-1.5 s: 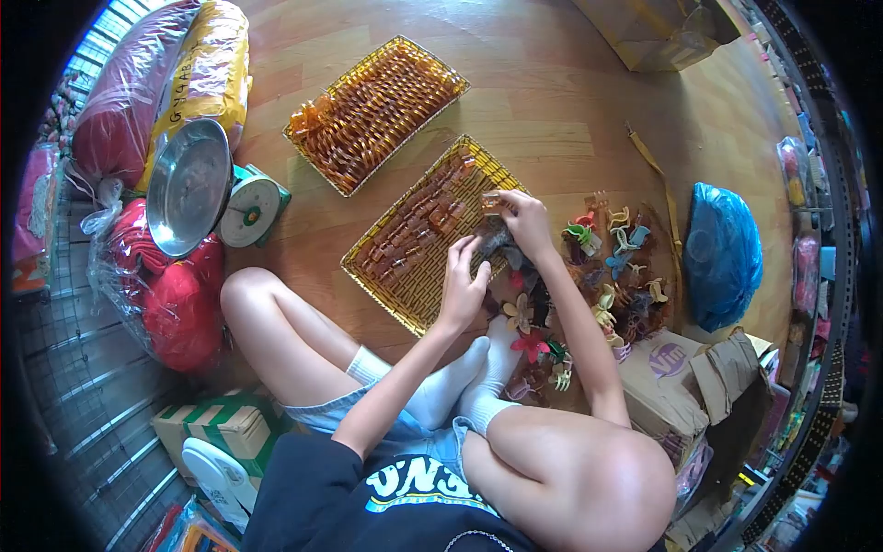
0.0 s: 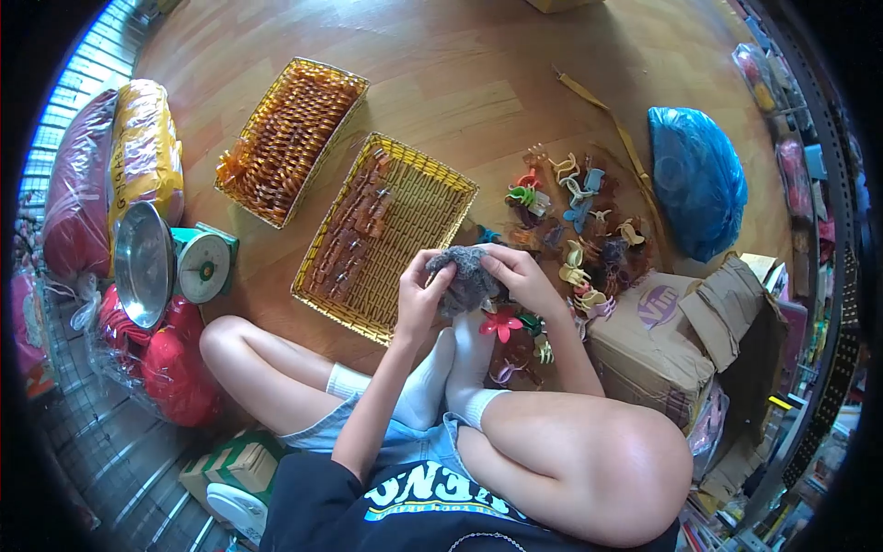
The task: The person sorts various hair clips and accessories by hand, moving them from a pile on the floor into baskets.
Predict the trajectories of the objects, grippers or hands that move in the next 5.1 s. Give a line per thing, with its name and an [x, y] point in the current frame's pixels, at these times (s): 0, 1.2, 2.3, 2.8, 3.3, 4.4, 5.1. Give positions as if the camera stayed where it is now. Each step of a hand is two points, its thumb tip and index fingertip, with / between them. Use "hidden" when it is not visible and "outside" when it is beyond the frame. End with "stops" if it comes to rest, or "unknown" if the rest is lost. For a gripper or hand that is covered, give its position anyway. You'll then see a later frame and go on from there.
gray cloth: [466, 279] [579, 304] [455, 328] [429, 324] [477, 298] [450, 303] [451, 274]
brown claw hair clip: hidden [564, 270] [453, 295] [427, 306] [462, 320] hidden [428, 237]
left hand: [451, 267]/[451, 257] [569, 273]/[567, 258] [445, 331]/[427, 290] [427, 330]/[419, 290] [477, 330]/[461, 300] [451, 312]/[439, 284] [416, 247]/[412, 216]
right hand: [482, 262]/[467, 259] [613, 293]/[596, 274] [454, 319]/[436, 281] [438, 314]/[427, 293] [475, 280]/[465, 281] [446, 291]/[439, 276] [433, 249]/[435, 229]

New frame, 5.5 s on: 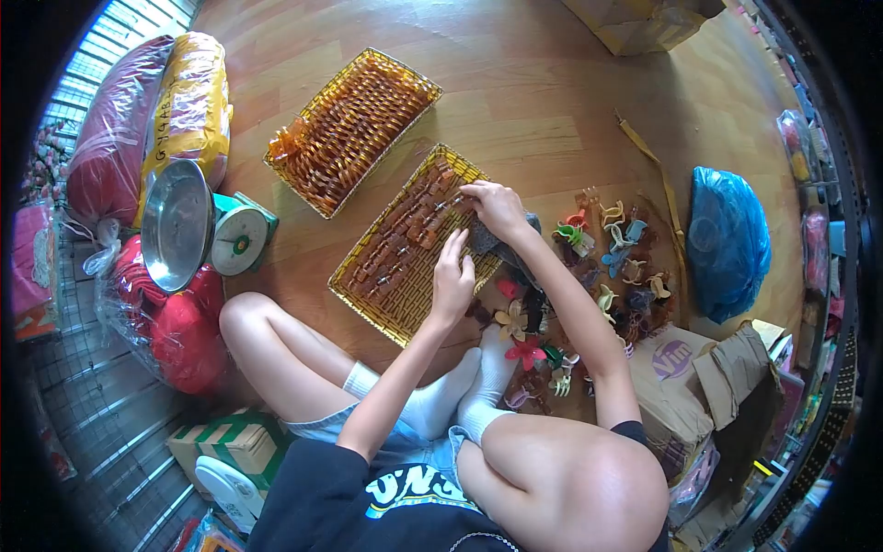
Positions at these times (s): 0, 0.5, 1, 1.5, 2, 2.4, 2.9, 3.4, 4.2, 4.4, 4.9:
gray cloth: [499, 241] [496, 237] [632, 336] [637, 311] [545, 335] [495, 342] [514, 329] [487, 304] [512, 333] [512, 324] [501, 312]
brown claw hair clip: hidden hidden hidden [609, 286] [546, 308] [485, 322] [472, 324] [477, 328] [484, 327] [485, 322] [481, 301]
left hand: [468, 256]/[464, 230] [474, 251]/[469, 225] [620, 273]/[625, 258] [605, 299]/[607, 274] [524, 355]/[526, 316] [491, 343]/[471, 316] [476, 332]/[479, 311] [478, 338]/[483, 324] [478, 344]/[477, 285] [476, 340]/[470, 281] [468, 320]/[461, 281]
right hand: [470, 201]/[461, 188] [495, 212]/[503, 191] [668, 346]/[661, 343] [658, 341]/[655, 326] [538, 322]/[541, 293] [491, 341]/[490, 316] [500, 331]/[503, 318] [487, 318]/[483, 300] [496, 340]/[499, 304] [497, 331]/[499, 296] [495, 318]/[495, 278]

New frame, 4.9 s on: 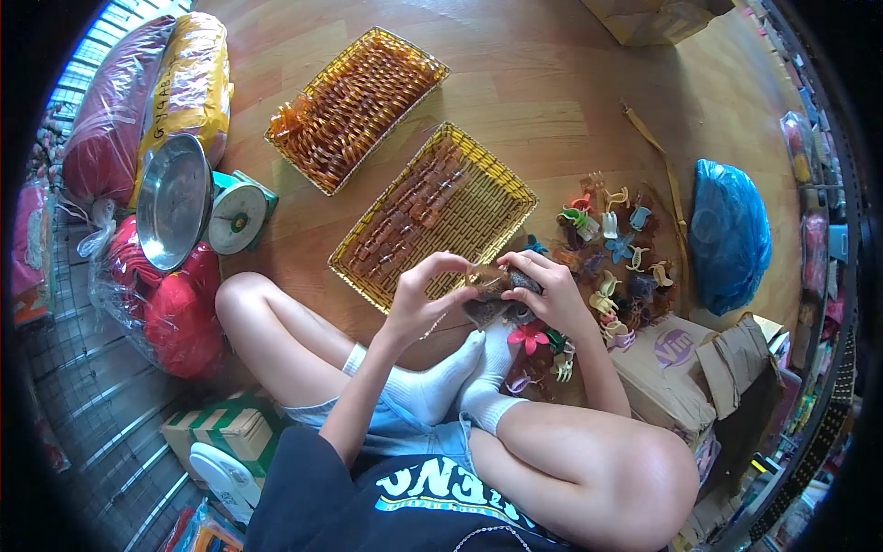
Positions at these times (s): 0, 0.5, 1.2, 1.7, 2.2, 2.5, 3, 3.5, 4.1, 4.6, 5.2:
gray cloth: [508, 291] [520, 291] [498, 286] [507, 271] [496, 222] [492, 219] [558, 240] [678, 313] [659, 304] [574, 275] [447, 318]
brown claw hair clip: [488, 280] [505, 252] [497, 252] [488, 227] [479, 169] [486, 175] hidden hidden hidden hidden hidden
brown claw hair clip: hidden hidden hidden hidden hidden hidden hidden hidden [617, 217] [562, 282] hidden
left hand: [474, 299]/[468, 259] [433, 273]/[438, 249] [470, 282]/[437, 234] [496, 234]/[472, 202] [479, 229]/[463, 193] [479, 229]/[468, 187] [478, 218]/[481, 172] [623, 242]/[635, 229] [611, 234]/[621, 226] [557, 299]/[572, 286] [404, 309]/[418, 296]
right hand: [502, 298]/[503, 257] [525, 276]/[512, 255] [513, 262]/[502, 236] [499, 232]/[499, 222] [471, 176]/[487, 160] [472, 185]/[492, 155] [574, 223]/[580, 208] [694, 335]/[699, 322] [673, 318]/[674, 304] [583, 288]/[586, 260] [446, 335]/[425, 306]

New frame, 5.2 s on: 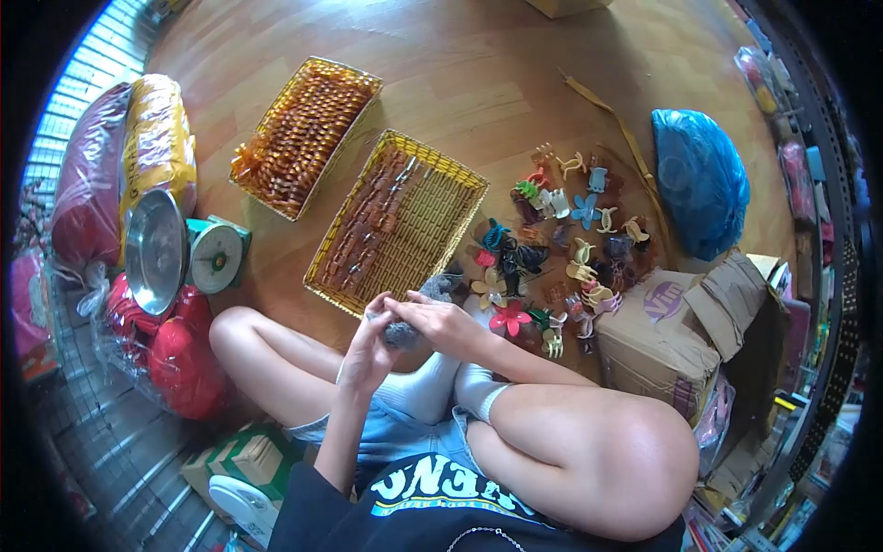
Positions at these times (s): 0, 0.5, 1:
gray cloth: [417, 312] [400, 323] [392, 340]
right hand: [420, 328]/[392, 303] [404, 337]/[376, 316] [404, 333]/[395, 328]

